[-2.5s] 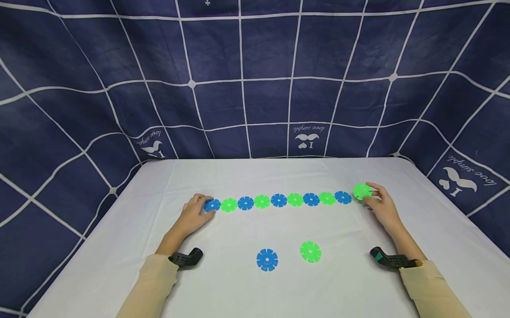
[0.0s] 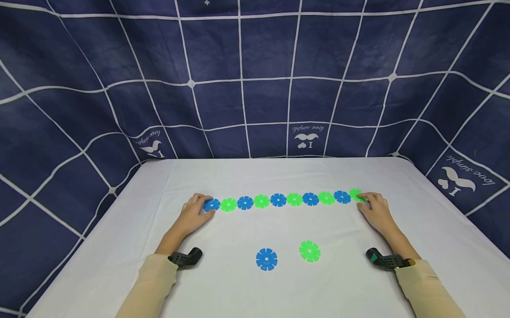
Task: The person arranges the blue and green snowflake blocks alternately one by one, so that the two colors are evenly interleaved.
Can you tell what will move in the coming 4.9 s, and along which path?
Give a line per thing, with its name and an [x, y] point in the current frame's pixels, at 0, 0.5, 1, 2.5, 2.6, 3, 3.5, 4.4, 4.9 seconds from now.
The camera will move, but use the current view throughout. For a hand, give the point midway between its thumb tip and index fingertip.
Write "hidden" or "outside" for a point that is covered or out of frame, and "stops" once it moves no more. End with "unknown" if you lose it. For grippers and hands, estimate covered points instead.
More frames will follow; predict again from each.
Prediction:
blue snowflake block: [266, 259] [266, 259] [266, 259] [266, 259] [266, 259] [266, 258] [268, 257] [274, 250] [295, 225]
right hand: [361, 201] [353, 194] [314, 203] [267, 256] [266, 257] [267, 260] [270, 259] [277, 251] [297, 219]

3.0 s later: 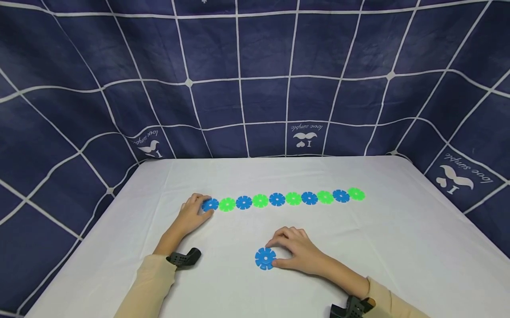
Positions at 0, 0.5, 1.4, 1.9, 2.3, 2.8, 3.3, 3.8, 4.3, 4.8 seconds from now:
blue snowflake block: [265, 258] [267, 256] [273, 250] [294, 225] [323, 200] [357, 189] [374, 191] stops
right hand: [265, 260] [269, 259] [276, 250] [295, 218] [325, 193] [365, 187] [381, 193] [380, 197] stops

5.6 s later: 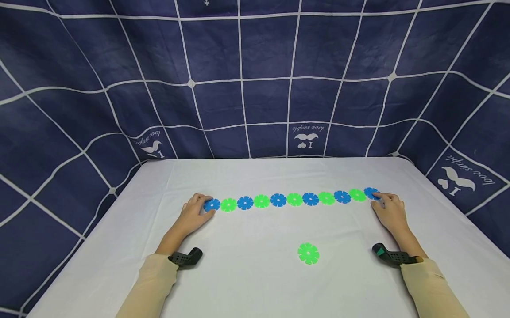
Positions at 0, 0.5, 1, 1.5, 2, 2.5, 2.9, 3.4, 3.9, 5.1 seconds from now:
green snowflake block: [308, 254] [308, 254] [308, 254] [308, 254] [308, 254] [308, 253] [308, 253] [308, 251] [311, 249] [339, 216]
right hand: [376, 199] [376, 197] [357, 187] [324, 207] [303, 240] [300, 248] [301, 252] [303, 251] [308, 250] [334, 213]

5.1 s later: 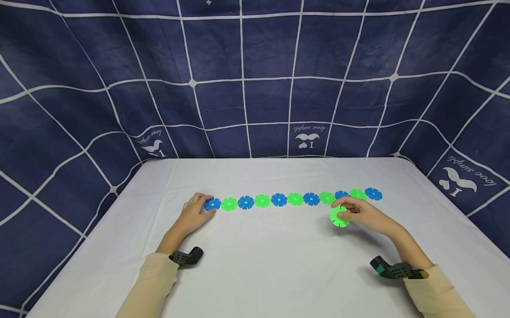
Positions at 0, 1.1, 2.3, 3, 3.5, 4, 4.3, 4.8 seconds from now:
green snowflake block: [340, 216] [382, 198] [393, 199] [393, 199] [395, 194] [389, 192] stops
right hand: [335, 213] [384, 196] [402, 203] [397, 204] [396, 200] stops

